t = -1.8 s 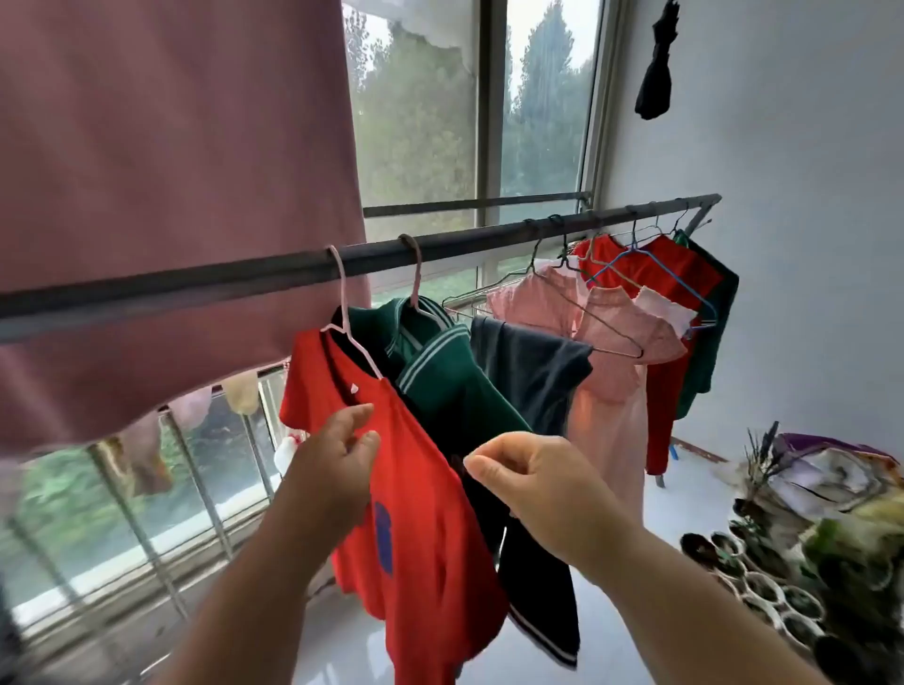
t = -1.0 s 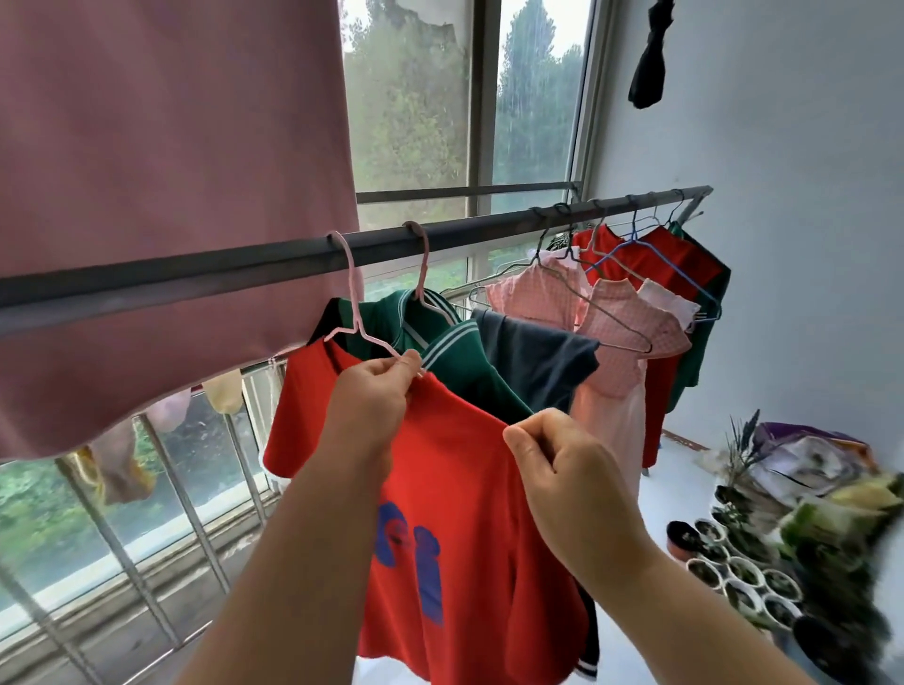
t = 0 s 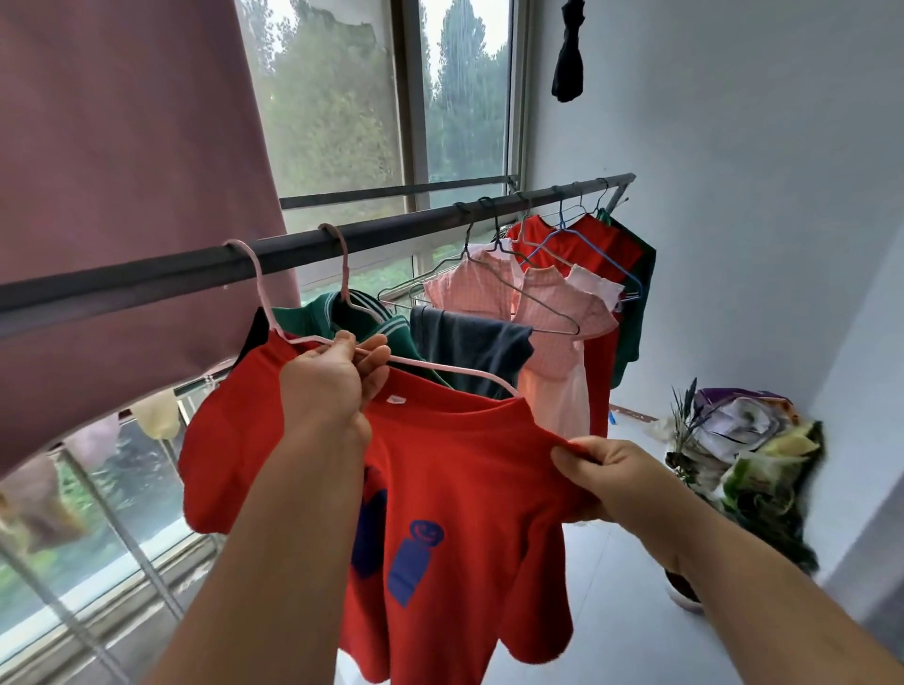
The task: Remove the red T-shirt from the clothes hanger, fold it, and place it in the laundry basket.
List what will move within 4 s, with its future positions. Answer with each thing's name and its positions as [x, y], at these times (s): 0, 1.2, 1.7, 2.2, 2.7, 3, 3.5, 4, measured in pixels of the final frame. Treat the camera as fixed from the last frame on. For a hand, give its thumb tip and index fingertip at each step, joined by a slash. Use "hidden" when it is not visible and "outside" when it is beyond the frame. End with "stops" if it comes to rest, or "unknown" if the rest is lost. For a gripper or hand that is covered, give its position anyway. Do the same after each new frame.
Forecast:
red T-shirt with blue print: [431, 508] [428, 555] [500, 604] [634, 636] [688, 623] [676, 681] outside outside
light pink clothes hanger: [318, 343] [380, 343] [362, 365] [237, 389] [237, 389] [237, 389] hidden hidden
left hand: [349, 333]/[356, 331] [350, 280]/[370, 291] [358, 303]/[387, 320] [443, 438]/[408, 394] [556, 592]/[563, 599] [570, 527]/[562, 545] [614, 512]/[620, 530] [613, 519]/[618, 538]
right hand: [548, 446]/[537, 454] [467, 473]/[472, 501] [511, 488]/[524, 516] [601, 477]/[600, 485] [718, 498]/[714, 489] [789, 568]/[797, 578] [867, 613]/outside [807, 633]/[811, 648]

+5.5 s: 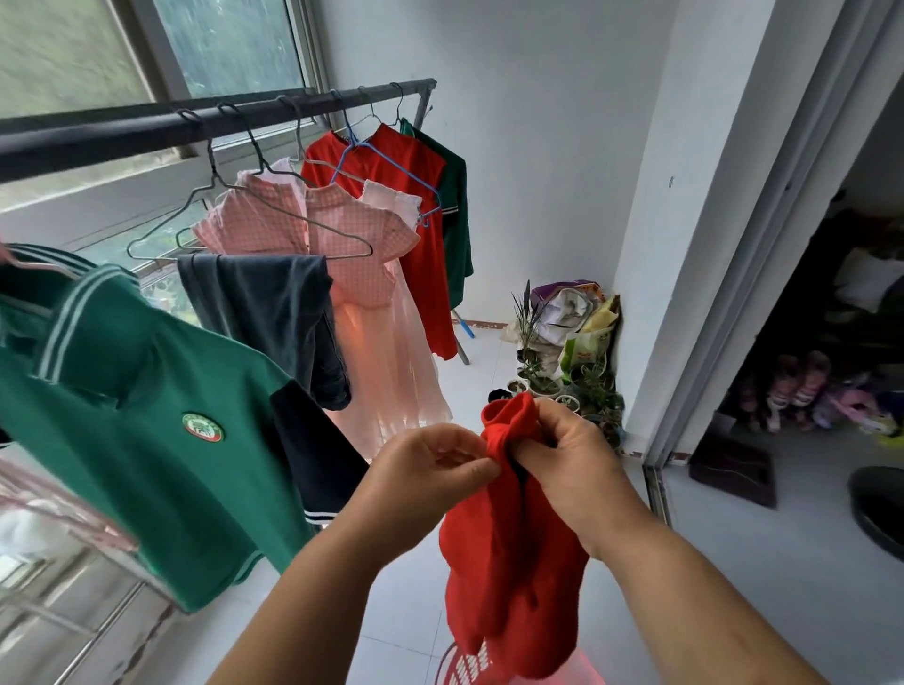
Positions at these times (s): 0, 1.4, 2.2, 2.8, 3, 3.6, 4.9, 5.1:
red T-shirt with blue print: [511, 551] [478, 518] [490, 521] [476, 543] [475, 545] [460, 512] [505, 521] [506, 526]
left hand: [499, 467]/[497, 461] [382, 403]/[370, 412] [448, 397]/[438, 427] [481, 423]/[481, 435] [482, 427]/[485, 439] [467, 412]/[477, 403] [417, 463]/[424, 449] [418, 457]/[439, 448]
right hand: [495, 431]/[488, 419] [570, 403]/[569, 417] [520, 412]/[525, 425] [488, 426]/[479, 420] [485, 424]/[476, 415] [503, 415]/[508, 364] [521, 445]/[537, 424] [526, 454]/[540, 431]

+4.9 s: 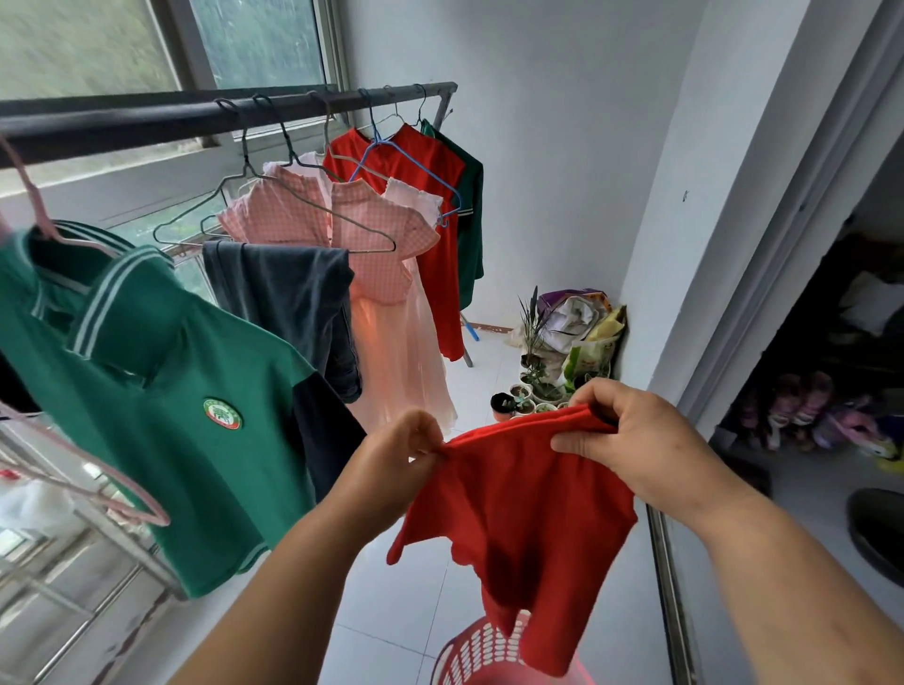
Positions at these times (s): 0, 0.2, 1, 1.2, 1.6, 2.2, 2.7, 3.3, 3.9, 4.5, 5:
red T-shirt with blue print: [525, 516] [525, 521] [527, 582] [533, 572] [560, 589] [568, 680] outside [552, 638] [570, 582] [541, 630] [533, 663]
left hand: [437, 456]/[446, 442] [439, 450]/[459, 442] [432, 492]/[470, 502] [456, 502]/[494, 517] [502, 597]/[505, 572] outside/[508, 677] outside/[516, 683] [492, 637]/[521, 591] [548, 591]/[538, 579] [510, 563]/[518, 577] [505, 620]/[505, 641]
right hand: [544, 442]/[562, 422] [549, 451]/[565, 430] [557, 491]/[574, 470] [573, 505]/[592, 483] [578, 570]/[590, 549] [598, 684]/[595, 657] outside/[563, 620] [577, 635]/[561, 627] [603, 546]/[593, 529] [612, 592]/[559, 608] [565, 672]/[551, 660]

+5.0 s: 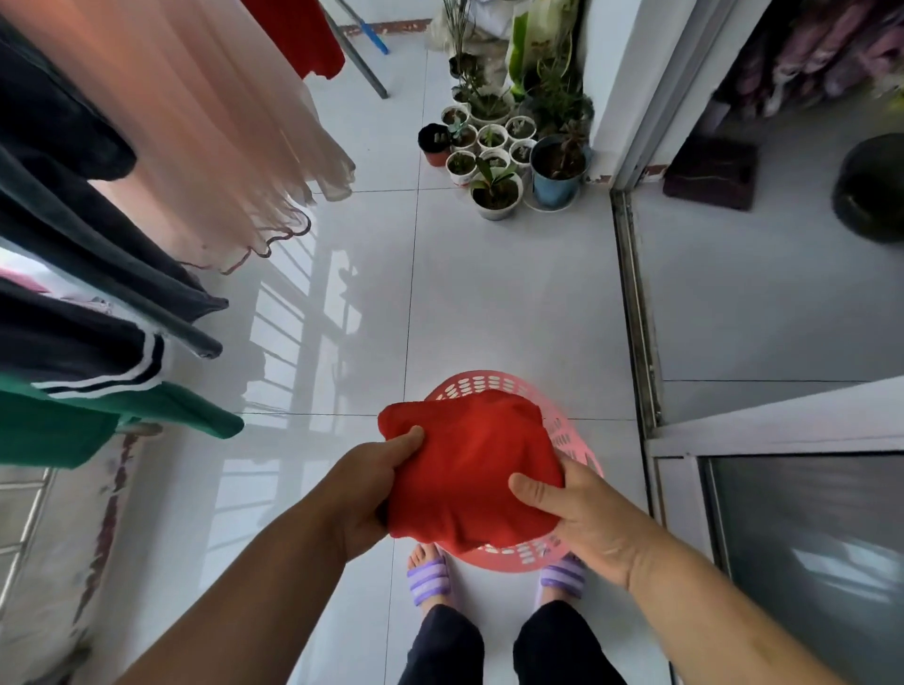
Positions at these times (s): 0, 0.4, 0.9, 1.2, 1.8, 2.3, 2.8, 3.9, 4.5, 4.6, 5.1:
red T-shirt with blue print: [469, 466] [480, 472] [509, 484] [517, 501] [479, 549] [481, 501] [497, 509] [491, 551] [492, 540] [492, 541] [487, 546]
left hand: [427, 428]/[434, 445] [448, 435]/[454, 449] [483, 497]/[478, 483] [484, 499]/[483, 492] [456, 537]/[454, 551] [460, 474]/[463, 483] [468, 504]/[462, 483] [455, 543]/[467, 542] [466, 547]/[469, 522] [463, 544]/[472, 524] [452, 542]/[461, 545]
right hand: [504, 483]/[496, 449] [515, 449]/[503, 449] [521, 480]/[513, 475] [533, 489]/[532, 485] [514, 576]/[517, 559] [493, 529]/[503, 514] [518, 519]/[521, 515] [525, 571]/[518, 563] [530, 569]/[528, 555] [530, 565]/[526, 554] [490, 579]/[511, 551]

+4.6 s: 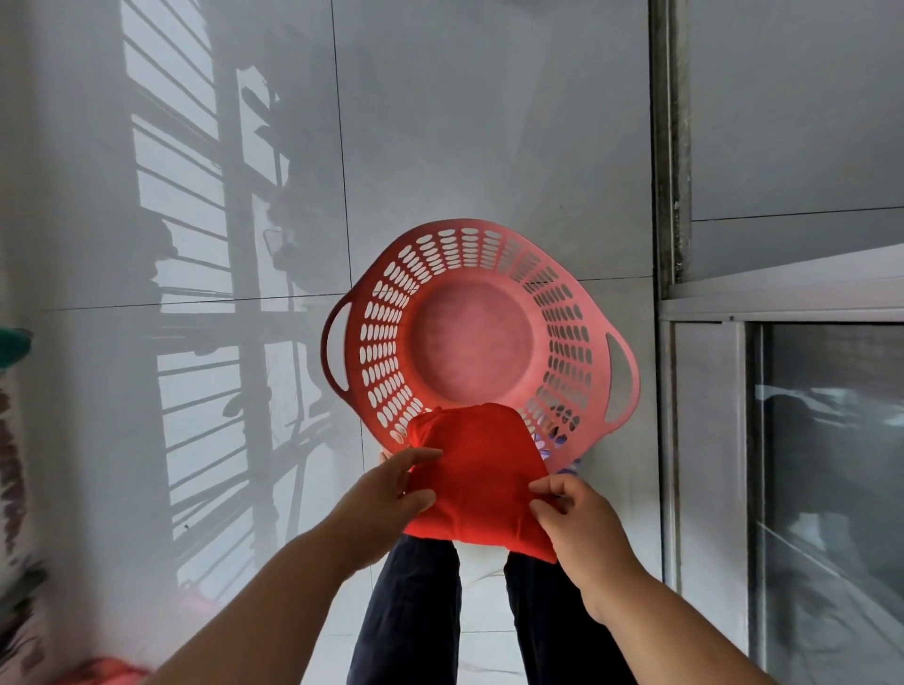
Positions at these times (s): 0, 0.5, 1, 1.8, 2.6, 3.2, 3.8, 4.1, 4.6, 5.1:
red T-shirt with blue print: [477, 475] [471, 478] [484, 443] [478, 331] [473, 367] [473, 312] [467, 355] [471, 349] [474, 343] [467, 330]
left hand: [435, 484]/[446, 456] [421, 476]/[434, 474] [451, 517]/[440, 417] [438, 389]/[435, 344] [455, 406]/[462, 390] [431, 318]/[447, 294] [446, 389]/[452, 383] [442, 339]/[436, 332] [438, 333]/[431, 341] [425, 328]/[415, 341]
right hand: [533, 500]/[527, 487] [477, 533]/[505, 483] [535, 478]/[500, 471] [535, 344]/[502, 317] [524, 396]/[497, 383] [519, 333]/[497, 300] [517, 383]/[493, 374] [510, 334]/[511, 330] [509, 329]/[516, 345] [512, 322]/[520, 334]

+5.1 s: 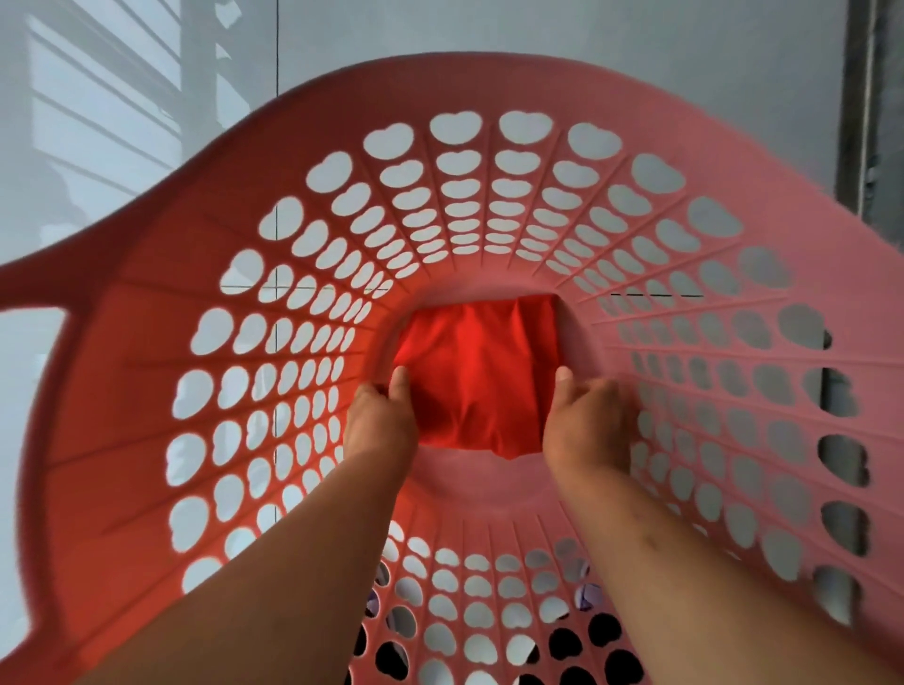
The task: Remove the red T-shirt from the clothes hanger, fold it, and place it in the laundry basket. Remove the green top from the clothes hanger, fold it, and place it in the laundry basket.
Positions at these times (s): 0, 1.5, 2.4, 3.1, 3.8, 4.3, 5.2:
red T-shirt with blue print: [480, 373] [474, 379] [469, 405] [469, 405] [469, 405] hidden hidden
left hand: [398, 363]/[382, 383] [414, 399]/[391, 348] [468, 529]/[469, 392] unknown
right hand: [568, 366]/[577, 387] [529, 407]/[545, 355] [633, 570]/[605, 455] unknown

